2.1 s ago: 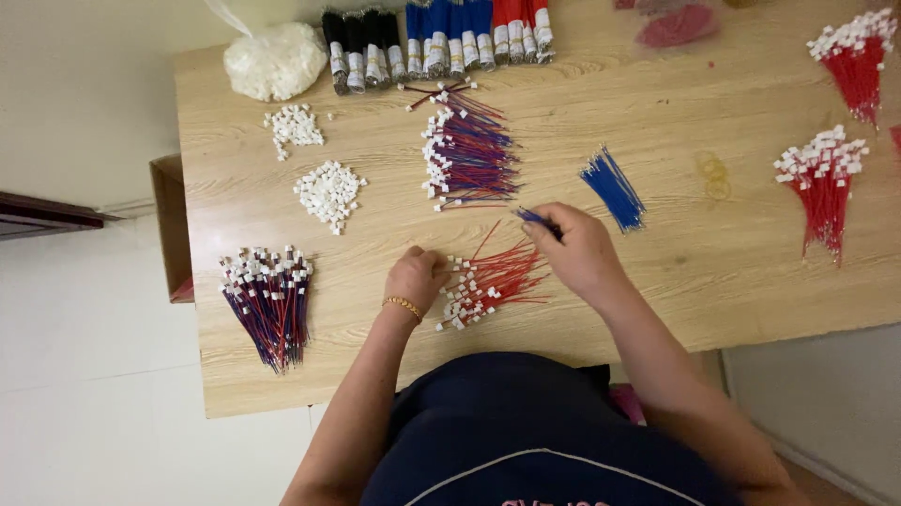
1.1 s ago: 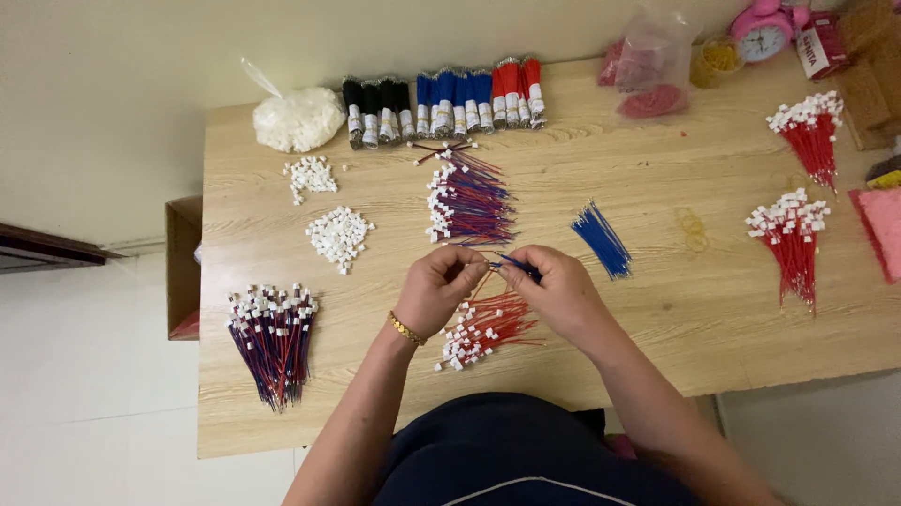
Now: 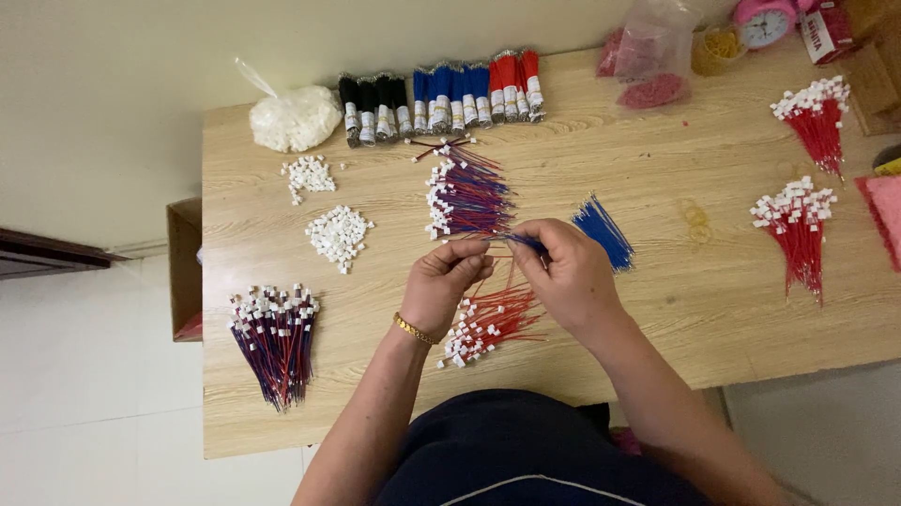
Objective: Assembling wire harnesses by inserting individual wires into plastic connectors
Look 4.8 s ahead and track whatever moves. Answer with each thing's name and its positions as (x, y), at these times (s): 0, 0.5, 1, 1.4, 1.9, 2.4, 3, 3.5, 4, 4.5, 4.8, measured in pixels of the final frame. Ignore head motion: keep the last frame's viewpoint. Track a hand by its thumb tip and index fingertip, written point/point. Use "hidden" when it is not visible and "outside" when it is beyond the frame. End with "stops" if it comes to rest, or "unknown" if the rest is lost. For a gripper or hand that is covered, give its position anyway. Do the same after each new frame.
small bunch of blue wires: (527, 243) (513, 254) (510, 256) (512, 255) (542, 220) (560, 238) (528, 260) (529, 261) (527, 256) (522, 246) (517, 247)
red wire with white connector: (493, 259) (490, 255) (492, 256) (495, 255) (493, 240) (475, 247) (475, 247) (475, 247) hidden hidden hidden
left hand: (479, 259)/(483, 246) (476, 260)/(478, 245) (477, 259)/(476, 243) (480, 261)/(481, 247) (478, 241)/(478, 231) (513, 315)/(491, 310) (493, 308)/(491, 309) (499, 286)/(496, 277) (494, 264)/(494, 253) (481, 258)/(484, 240) (483, 260)/(484, 240)
right hand: (516, 240)/(513, 236) (500, 261)/(508, 251) (501, 263)/(506, 251) (503, 263)/(508, 251) (524, 225)/(537, 230) (552, 238)/(556, 248) (523, 262)/(522, 260) (516, 265)/(514, 260) (509, 264)/(508, 260) (503, 253)/(516, 250) (504, 255)/(514, 252)

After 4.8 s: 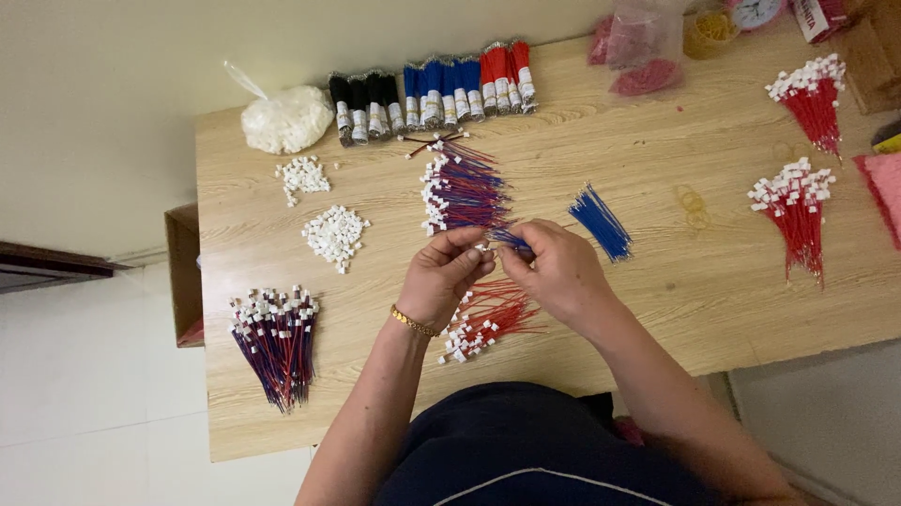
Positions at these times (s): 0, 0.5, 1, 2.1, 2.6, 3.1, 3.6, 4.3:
red wire with white connector: (489, 249) (491, 249) (490, 250) (468, 242) hidden hidden hidden hidden
red wire with white connector: hidden hidden hidden (471, 273) (486, 251) stops
left hand: (479, 254)/(479, 234) (479, 256)/(480, 234) (483, 256)/(480, 236) (451, 289)/(452, 282) (482, 257)/(482, 246) (478, 248)/(484, 238) stops

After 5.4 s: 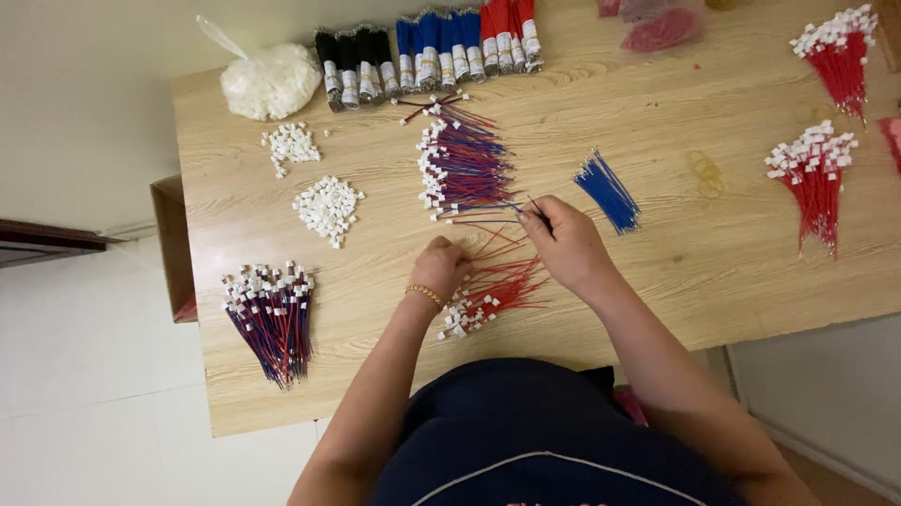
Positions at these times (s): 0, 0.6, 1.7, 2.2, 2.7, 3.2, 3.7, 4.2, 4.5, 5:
small bunch of blue wires: (538, 216) (529, 220) (511, 226) (513, 218) (508, 223) (508, 225) (527, 189) (522, 223) stops
red wire with white connector: hidden (481, 258) (492, 230) (488, 231) (489, 225) (492, 227) (488, 211) (486, 217) hidden hidden
red wire with white connector: hidden hidden hidden hidden hidden hidden hidden (482, 249) (476, 227) (494, 230)
left hand: (472, 266)/(467, 261) (459, 262)/(460, 252) (482, 235)/(478, 226) (476, 227)/(479, 219) (472, 229)/(472, 209) (474, 230)/(473, 210) (462, 218)/(465, 205) (469, 264)/(463, 255) (461, 243)/(463, 231) (482, 230)/(482, 223)
right hand: (522, 215)/(523, 219) (522, 222)/(518, 225) (498, 232)/(495, 228) (501, 226)/(503, 221) (495, 230)/(498, 222) (490, 229)/(500, 226) (518, 194)/(517, 192) (513, 227)/(513, 228) (509, 232)/(507, 226) (503, 236)/(500, 227)

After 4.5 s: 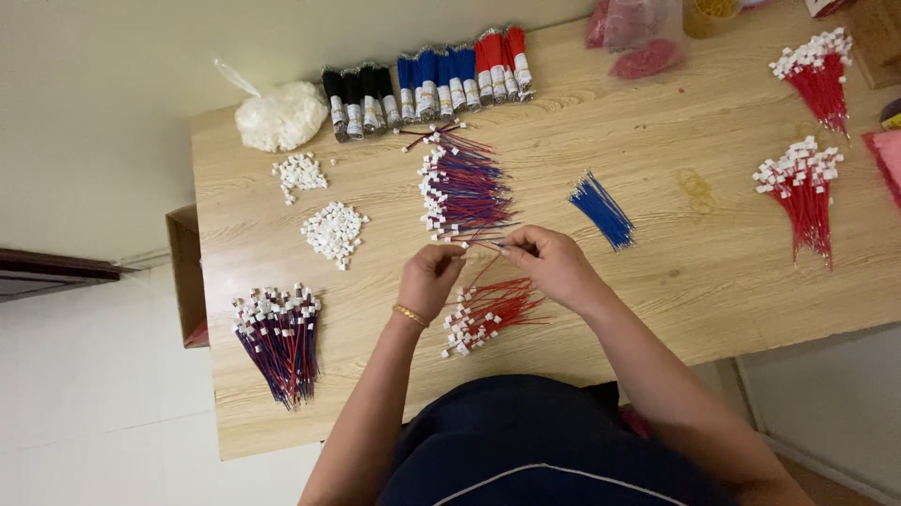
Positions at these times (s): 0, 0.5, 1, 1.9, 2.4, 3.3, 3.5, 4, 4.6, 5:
small bunch of blue wires: (512, 246) (513, 246) (515, 243) (521, 219) (536, 237) (495, 238) (495, 232) hidden hidden hidden
left hand: (462, 263)/(463, 252) (481, 250)/(481, 243) (473, 245)/(479, 232) (470, 240)/(474, 230) (466, 296)/(461, 290) (471, 247)/(472, 235) (468, 243)/(471, 231) (469, 247)/(466, 230) (473, 249)/(469, 232) (475, 250)/(472, 236)
right hand: (507, 251)/(505, 245) (501, 254)/(497, 246) (496, 247)/(501, 242) (516, 225)/(516, 229) (533, 244)/(532, 241) (497, 244)/(499, 243) (497, 241)/(502, 238) (496, 241)/(501, 246) (495, 247)/(498, 249) (489, 244)/(495, 248)

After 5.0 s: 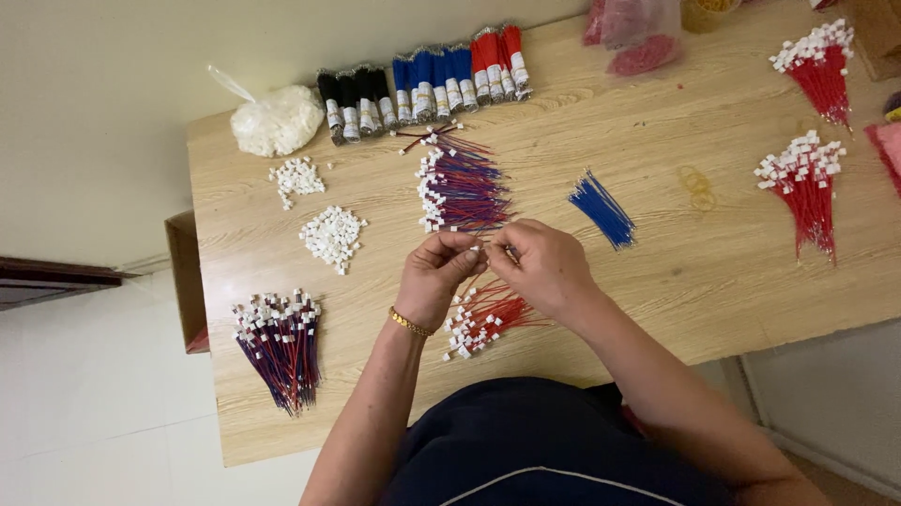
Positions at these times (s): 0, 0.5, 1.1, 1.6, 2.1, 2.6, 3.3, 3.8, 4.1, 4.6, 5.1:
small bunch of blue wires: hidden hidden hidden hidden hidden hidden (615, 188) (502, 255) (499, 254) (475, 263) (488, 244)
red wire with white connector: (486, 250) (489, 244) (488, 235) (486, 234) (481, 248) (480, 226) (477, 231) (477, 231) (477, 231) hidden hidden
red wire with white connector: (478, 274) (478, 274) (478, 274) (478, 274) (478, 274) (478, 274) (481, 252) (480, 252) (472, 257) (473, 245) (480, 243)
left hand: (474, 254)/(471, 240) (480, 251)/(477, 238) (476, 244)/(472, 230) (477, 242)/(473, 230) (461, 253)/(462, 236) (464, 235)/(463, 228) (482, 269)/(468, 256) (468, 281)/(462, 276) (460, 268)/(456, 260) (466, 226)/(468, 218) (478, 248)/(474, 238)
right hand: (488, 249)/(495, 253) (492, 244)/(497, 246) (488, 237)/(493, 238) (488, 241)/(491, 241) (583, 218)/(603, 202) (601, 205)/(609, 205) (614, 192)/(614, 189) (510, 260)/(502, 258) (510, 255)/(503, 257) (479, 277)/(479, 278) (490, 248)/(484, 250)

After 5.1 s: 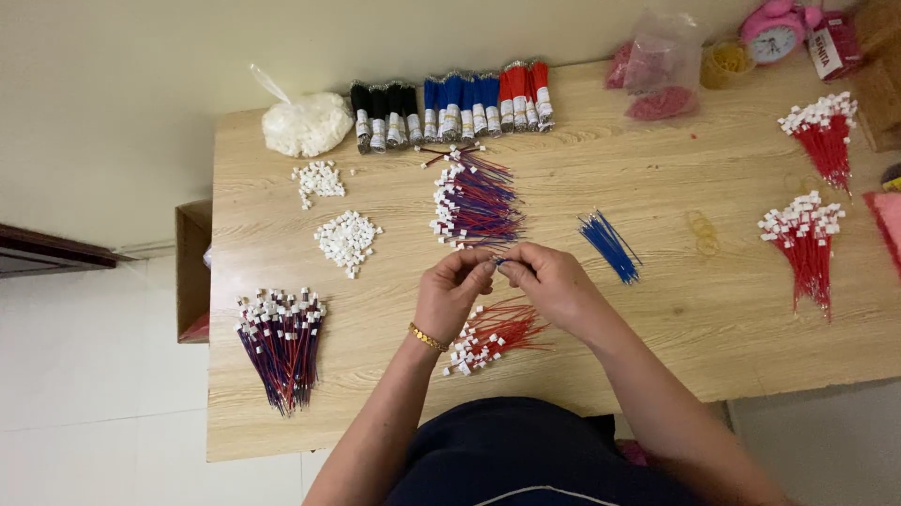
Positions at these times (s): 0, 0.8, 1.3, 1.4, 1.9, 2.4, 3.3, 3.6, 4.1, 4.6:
small bunch of blue wires: (505, 263) (519, 259) (525, 257) (525, 261) (521, 262) (516, 262) (569, 238) (523, 269) (513, 270) (523, 268)
red wire with white connector: (494, 261) (494, 260) (496, 261) (497, 265) (496, 263) (495, 264) (468, 256) stops
left hand: (493, 266)/(490, 256) (481, 265)/(487, 256) (486, 265)/(491, 259) (485, 264)/(490, 258) (481, 268)/(486, 254) (481, 267)/(484, 255) (476, 300)/(472, 277) (477, 324)/(469, 317) (482, 283)/(487, 273) (490, 273)/(491, 264)
right hand: (506, 266)/(500, 268) (509, 261)/(509, 253) (507, 261)/(504, 255) (507, 265)/(507, 258) (504, 265)/(510, 267) (501, 264)/(510, 264) (560, 239)/(560, 238) (519, 272)/(520, 276) (510, 274)/(508, 273) (508, 277)/(514, 272)

